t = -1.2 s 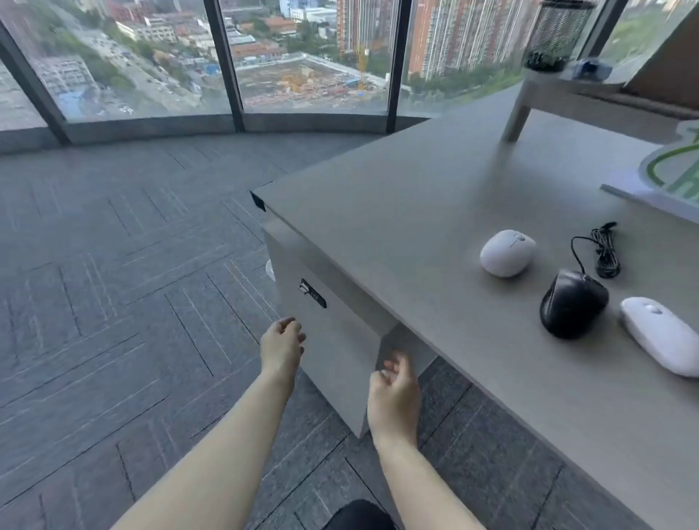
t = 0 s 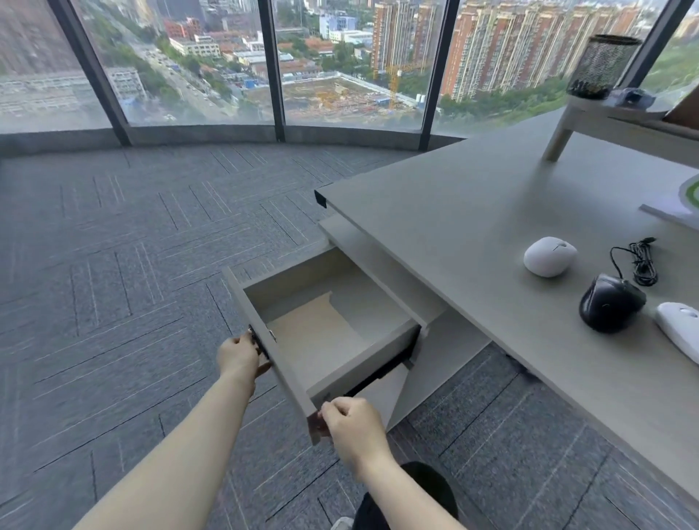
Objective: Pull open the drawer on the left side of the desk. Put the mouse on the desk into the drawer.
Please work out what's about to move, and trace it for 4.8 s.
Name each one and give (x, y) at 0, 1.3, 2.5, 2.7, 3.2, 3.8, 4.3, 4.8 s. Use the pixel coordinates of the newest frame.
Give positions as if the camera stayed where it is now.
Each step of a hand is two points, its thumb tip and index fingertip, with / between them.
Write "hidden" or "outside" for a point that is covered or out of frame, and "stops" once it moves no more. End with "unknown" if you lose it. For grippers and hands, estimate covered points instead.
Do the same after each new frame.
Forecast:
gray desk drawer: (322, 333) (297, 339) stops
rounded white wireless mouse: (549, 257) (549, 257) (266, 283) (269, 312) (290, 328) (288, 340) stops
black wired mouse: (611, 303) (611, 303) (378, 241) (336, 284) (331, 343) (339, 343) stops
flat white wireless mouse: (682, 330) (682, 330) (682, 330) (682, 330) (682, 330) (682, 330) (687, 332) (636, 311)
left hand: (247, 334)/(256, 338) (535, 262)/(527, 235) (279, 287)/(258, 273) (279, 315)/(259, 303) (294, 325)/(280, 324) (531, 276)/(534, 257) outside (668, 336)/(658, 306)
right hand: (325, 404)/(332, 432) (596, 293)/(612, 257) (366, 253)/(368, 213) (332, 295)/(331, 272) (329, 350)/(332, 326) (660, 286)/(642, 258) outside outside

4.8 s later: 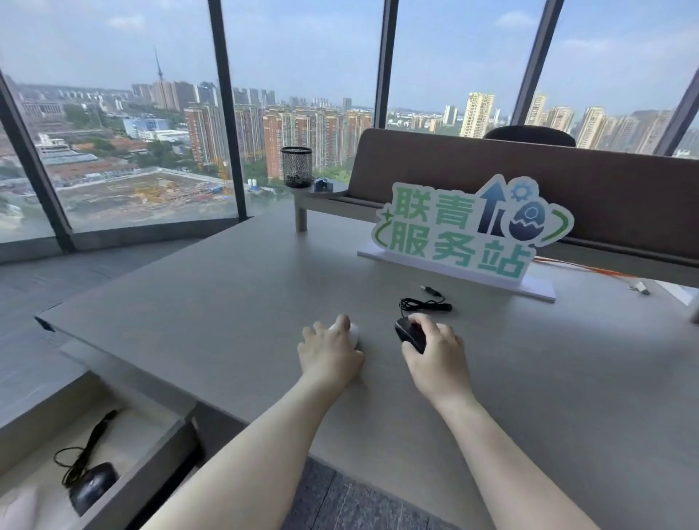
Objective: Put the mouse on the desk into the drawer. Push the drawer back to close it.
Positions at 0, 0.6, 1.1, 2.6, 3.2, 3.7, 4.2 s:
gray desk drawer: (87, 459) (87, 459) (87, 459) (19, 525) (111, 437) (145, 408) (150, 402)
flat white wireless mouse: (346, 337) outside outside outside outside hidden hidden
black wired mouse: (413, 335) (86, 290) outside outside outside hidden hidden
left hand: (349, 351)/(344, 330) outside outside outside (27, 490)/(50, 458) (113, 420)/(125, 406) (116, 398)/(139, 392)
right hand: (409, 344)/(410, 321) (85, 292)/(81, 256) outside outside (86, 522)/(144, 469) (167, 441)/(208, 416) (184, 432)/(200, 430)

